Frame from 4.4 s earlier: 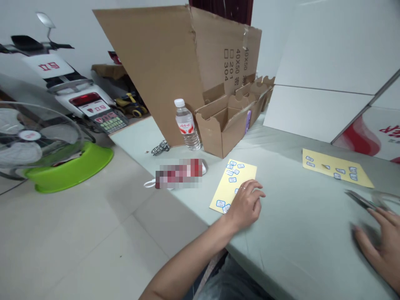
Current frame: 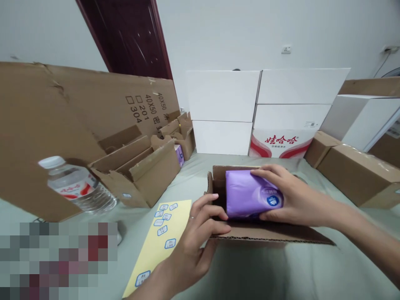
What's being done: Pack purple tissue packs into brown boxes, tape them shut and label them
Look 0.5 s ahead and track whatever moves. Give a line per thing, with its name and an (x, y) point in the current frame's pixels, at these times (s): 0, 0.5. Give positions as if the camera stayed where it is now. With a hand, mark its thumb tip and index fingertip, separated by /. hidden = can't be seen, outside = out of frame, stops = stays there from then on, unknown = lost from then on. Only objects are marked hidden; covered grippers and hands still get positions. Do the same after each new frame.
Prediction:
purple tissue pack: (251, 194) (263, 230)
small open brown cardboard box: (259, 218) (269, 233)
left hand: (214, 232)/(230, 236) (222, 275)/(224, 232)
right hand: (260, 216)/(249, 174) (326, 208)/(314, 183)

